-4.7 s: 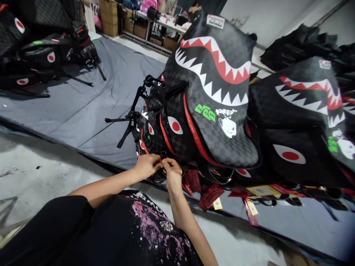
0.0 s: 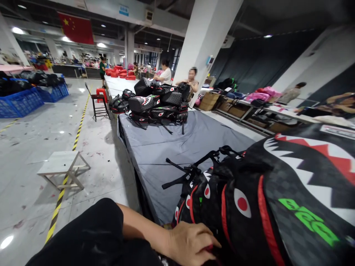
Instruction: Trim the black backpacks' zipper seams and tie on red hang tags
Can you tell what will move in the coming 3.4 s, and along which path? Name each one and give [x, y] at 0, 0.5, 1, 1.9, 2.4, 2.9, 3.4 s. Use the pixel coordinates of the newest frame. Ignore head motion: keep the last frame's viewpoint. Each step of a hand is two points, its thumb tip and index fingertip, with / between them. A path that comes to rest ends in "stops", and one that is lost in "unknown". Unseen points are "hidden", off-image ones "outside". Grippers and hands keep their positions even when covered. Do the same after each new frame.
red and yellow hang tag: [209, 248] [180, 234] stops
red and yellow hang tag: hidden hidden outside outside outside [211, 235] [227, 245]
left hand: outside/[220, 249] outside outside [213, 217]/[222, 226] [240, 249]/[247, 264] [215, 237]/[236, 244] [223, 231]/[234, 245]

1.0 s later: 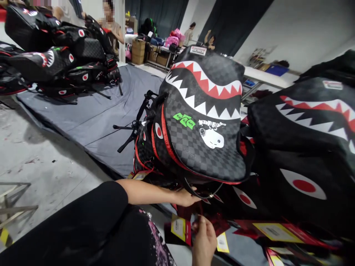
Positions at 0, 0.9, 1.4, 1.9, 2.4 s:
red and yellow hang tag: [180, 229] [153, 189] [159, 174] [145, 165] [152, 163]
left hand: [204, 202]/[203, 198] [144, 152]/[151, 153] [161, 160]/[165, 165] [145, 164]/[158, 159] [149, 157]/[155, 160]
right hand: [200, 216]/[196, 215] [162, 164]/[168, 164] [171, 169]/[167, 169] [176, 183]/[171, 181] [164, 177]/[163, 181]

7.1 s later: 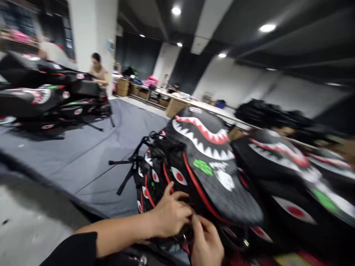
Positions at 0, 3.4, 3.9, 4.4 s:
left hand: [189, 216]/[190, 217] outside outside outside

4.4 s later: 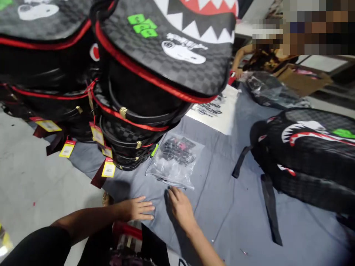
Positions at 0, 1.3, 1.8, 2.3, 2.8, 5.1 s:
clear plastic bag of small dark parts: [176, 159] [176, 159] [176, 159] [174, 161] [202, 201] hidden

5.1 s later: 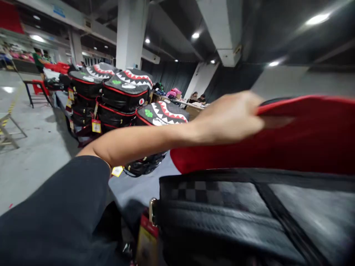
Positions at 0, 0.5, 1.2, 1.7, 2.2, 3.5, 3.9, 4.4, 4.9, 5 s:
black checkered shark backpack: hidden [159, 216] [156, 206] [152, 216] [151, 210] [158, 197] [164, 197] [163, 194] stops
green pen-shaped tool: hidden [161, 205] [212, 231] [193, 256] [188, 260] outside [204, 261] [204, 255] [207, 257] [204, 253]

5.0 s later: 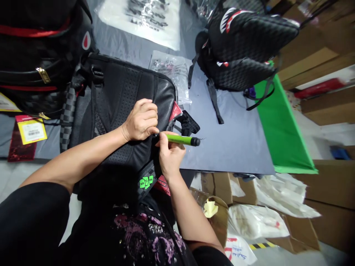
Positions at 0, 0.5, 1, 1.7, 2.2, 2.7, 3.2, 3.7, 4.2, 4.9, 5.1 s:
black checkered shark backpack: [123, 124] [125, 123] [124, 124] [124, 125] [121, 138] [124, 152] [171, 207] [135, 239] [140, 189] [144, 180] [138, 179]
green pen-shaped tool: [179, 139] [181, 135] [183, 137] [179, 134] [176, 138] [152, 171] [153, 187] [156, 213] [173, 196] [177, 173] [183, 160]
left hand: [158, 134]/[153, 129] [160, 133]/[154, 129] [160, 132]/[153, 128] [161, 131]/[154, 127] [161, 130]/[154, 126] [170, 127]/[156, 121] [200, 176]/[177, 148] [121, 181]/[129, 168] [146, 140]/[162, 101] [149, 134]/[163, 100] [147, 132]/[160, 99]
right hand: [163, 133]/[161, 135] [163, 131]/[160, 135] [165, 131]/[162, 135] [163, 131]/[161, 134] [162, 132]/[160, 134] [141, 165]/[141, 154] unknown

